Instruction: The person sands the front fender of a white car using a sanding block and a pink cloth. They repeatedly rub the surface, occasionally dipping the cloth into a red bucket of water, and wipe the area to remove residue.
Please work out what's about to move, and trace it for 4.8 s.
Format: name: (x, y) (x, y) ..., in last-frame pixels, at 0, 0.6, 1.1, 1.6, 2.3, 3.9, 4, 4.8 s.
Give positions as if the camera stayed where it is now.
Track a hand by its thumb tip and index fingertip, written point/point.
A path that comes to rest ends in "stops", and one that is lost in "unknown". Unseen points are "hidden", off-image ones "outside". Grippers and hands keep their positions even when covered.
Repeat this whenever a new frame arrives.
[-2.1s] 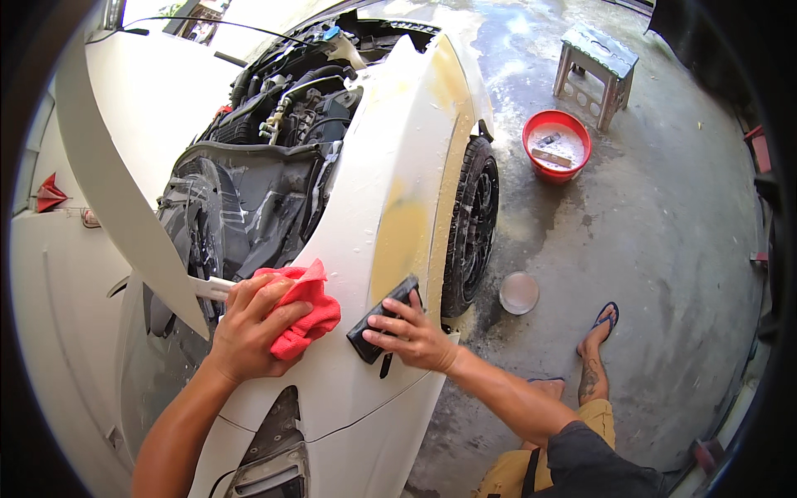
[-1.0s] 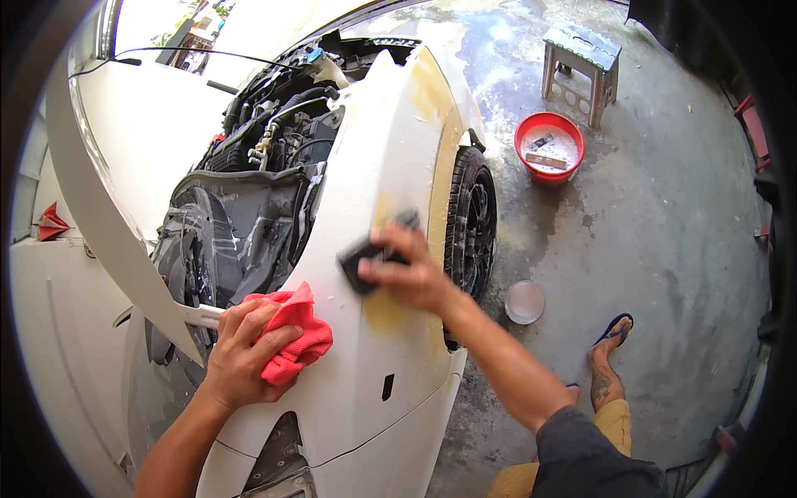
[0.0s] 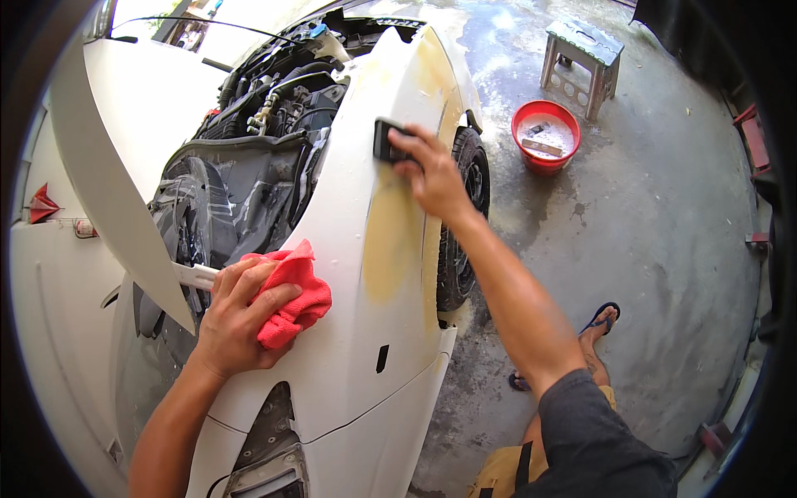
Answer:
black sanding block: (396, 144) (355, 331) (381, 253) (397, 158) (407, 305) (408, 231) (399, 340) (413, 179)
left hand: (290, 328)/(293, 290) (270, 326)/(278, 288) (268, 327)/(273, 292) (268, 332)/(272, 294) (270, 329)/(275, 293) (282, 342)/(284, 308) (282, 346)/(283, 315) (291, 344)/(295, 317)
right hand: (401, 172)/(391, 142) (354, 338)/(329, 339) (380, 275)/(357, 266) (392, 197)/(379, 175) (403, 310)/(389, 304) (405, 229)/(395, 200) (392, 362)/(387, 338) (419, 205)/(411, 173)

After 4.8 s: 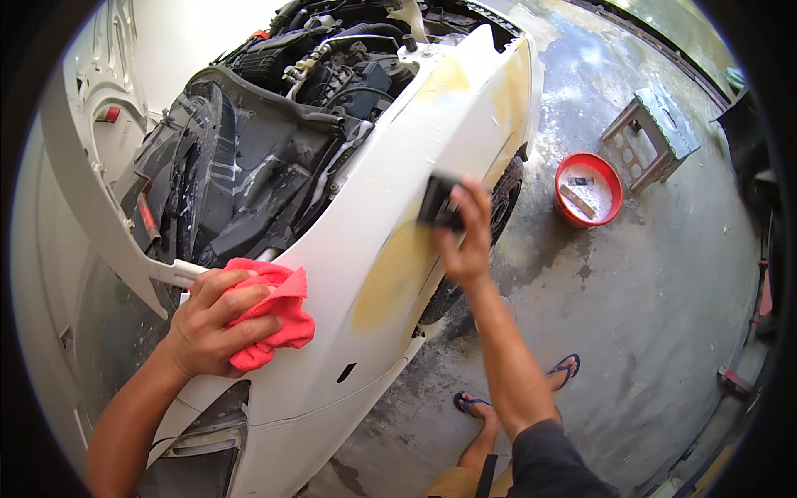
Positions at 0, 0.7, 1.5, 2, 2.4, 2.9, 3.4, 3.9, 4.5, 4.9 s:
black sanding block: (445, 204) (448, 185) (338, 342) (321, 357) (337, 328) (345, 345) (362, 339) (383, 323) (460, 194) (456, 162)
pink cloth: (268, 310) (270, 305) (265, 303) (273, 296) (273, 294) (276, 301) (282, 302) (279, 303) (273, 300) (281, 298)
left hand: (264, 343)/(274, 326) (270, 341)/(280, 322) (267, 332)/(267, 311) (271, 325)/(272, 301) (271, 325)/(272, 301) (272, 330)/(275, 307) (282, 339)/(287, 315) (279, 340)/(284, 319) (269, 335)/(274, 315) (286, 340)/(289, 317)
right hand: (438, 233)/(445, 200) (450, 211)/(448, 179) (326, 346)/(326, 321) (305, 345)/(339, 319) (323, 317)/(365, 290) (337, 319)/(383, 296) (348, 328)/(383, 302) (365, 322)/(401, 288) (418, 264)/(453, 227) (434, 182)/(470, 160)

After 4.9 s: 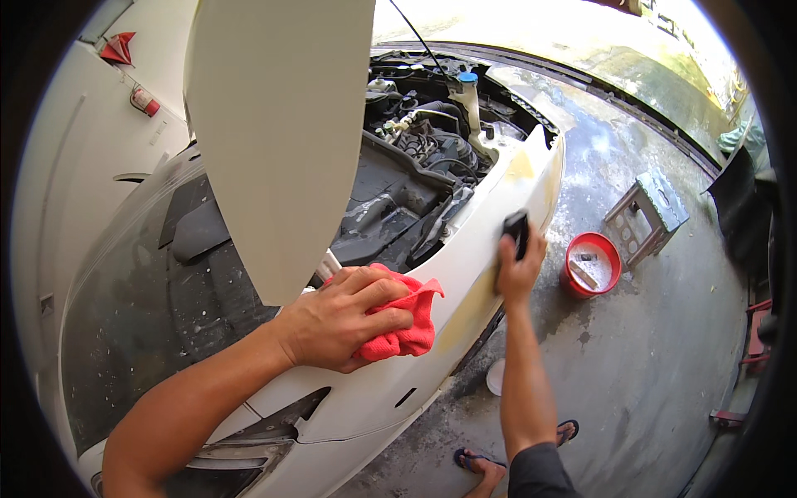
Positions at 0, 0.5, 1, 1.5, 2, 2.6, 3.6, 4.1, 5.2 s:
black sanding block: (514, 233) (520, 210) (462, 303) (479, 285) (593, 228) hidden (675, 378) (672, 395) (678, 387)
pink cloth: (396, 312) (399, 315) (392, 335) (394, 329) (396, 311) (604, 197) (663, 356) (661, 372) (665, 366)
left hand: (386, 353)/(408, 326) (395, 354)/(411, 326) (392, 367)/(401, 336) (391, 366)/(401, 333) (415, 355)/(420, 299) (612, 200)/(603, 194) (508, 237)/(506, 197) (521, 201)/(523, 162) (511, 211)/(514, 168)
right hand: (498, 246)/(522, 232) (500, 221)/(525, 207) (447, 305)/(478, 278) (455, 295)/(484, 273) (592, 210)/(618, 206) (693, 427)/(681, 426) (698, 364)/(670, 345) (693, 384)/(669, 363) (697, 376)/(670, 356)

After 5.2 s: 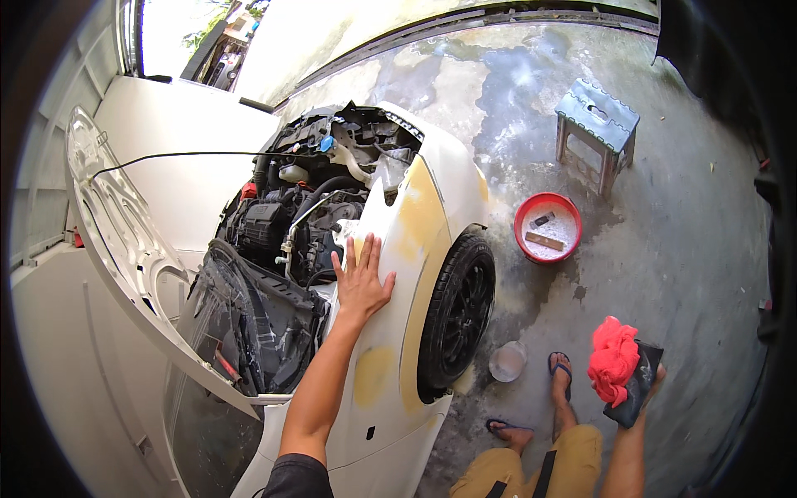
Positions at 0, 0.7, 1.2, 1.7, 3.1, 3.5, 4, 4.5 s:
black sanding block: (634, 382) (621, 390) (618, 389) (633, 388) (715, 400) (701, 442) (679, 489) outside
pink cloth: (613, 360) (599, 367) (596, 366) (608, 362) (680, 385) (680, 418) (676, 459) (668, 497)
left hand: (390, 274)/(375, 237) (381, 293)/(368, 258) (393, 271)/(376, 235) (385, 304)/(372, 267) (416, 273)/(393, 241) (494, 247)/(474, 211) (556, 277)/(544, 226) (461, 377)/(459, 330)
right hand: (662, 363)/(622, 344) (650, 371)/(613, 352) (648, 370)/(612, 353) (665, 366)/(621, 341) (722, 346)/(675, 314) (745, 372)/(691, 330) unknown

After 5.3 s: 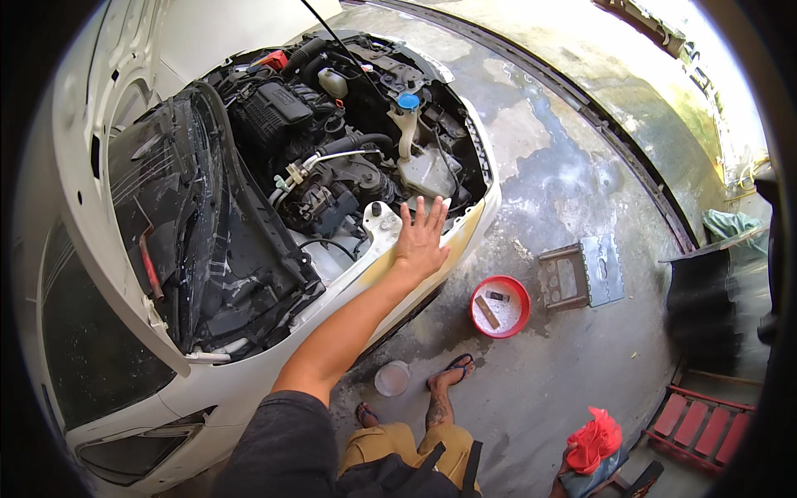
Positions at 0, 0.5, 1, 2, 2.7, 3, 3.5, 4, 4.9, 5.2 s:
black sanding block: (594, 473) (585, 408) (588, 423) outside (355, 439) (394, 480) outside outside outside outside
pink cloth: (593, 442) (572, 378) (582, 392) outside (325, 368) (368, 274) (413, 240) (299, 340) (295, 398) outside
left hand: (446, 248)/(442, 205) (372, 303)/(372, 261) (400, 290)/(414, 248) (394, 296)/(414, 258) (324, 368)/(342, 350) (368, 292)/(388, 270) (409, 254)/(425, 251) (299, 362)/(312, 359) (320, 425)/(318, 406) outside
right hand: (617, 443)/(600, 410) (617, 395)/(593, 363) (617, 413)/(598, 379) outside (389, 448)/(374, 411) (415, 485)/(411, 468) outside outside outside outside

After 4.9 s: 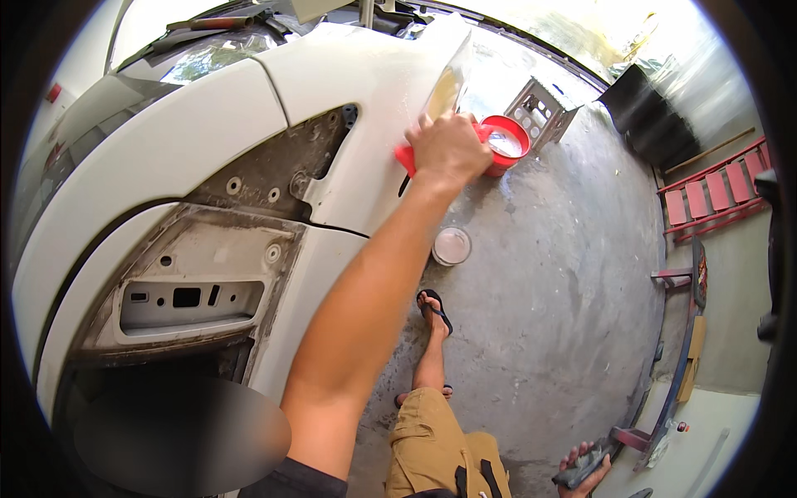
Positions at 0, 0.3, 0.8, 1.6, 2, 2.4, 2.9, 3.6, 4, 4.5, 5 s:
black sanding block: (585, 464) (593, 360) hidden hidden hidden hidden hidden hidden hidden hidden (631, 91)
pink cloth: (430, 149) (582, 289) hidden hidden hidden hidden hidden hidden hidden hidden (601, 70)
left hand: (486, 138)/(466, 131) (610, 263)/(581, 251) (461, 77)/(452, 41) (448, 61)/(446, 34) (443, 66)/(438, 36) (457, 44)/(452, 23) (449, 50)/(449, 29) (444, 59)/(444, 33) (449, 54)/(449, 32) (448, 99)/(445, 78) (491, 164)/(460, 147)
right hand: (609, 452)/(593, 439) (624, 360)/(600, 325) unknown

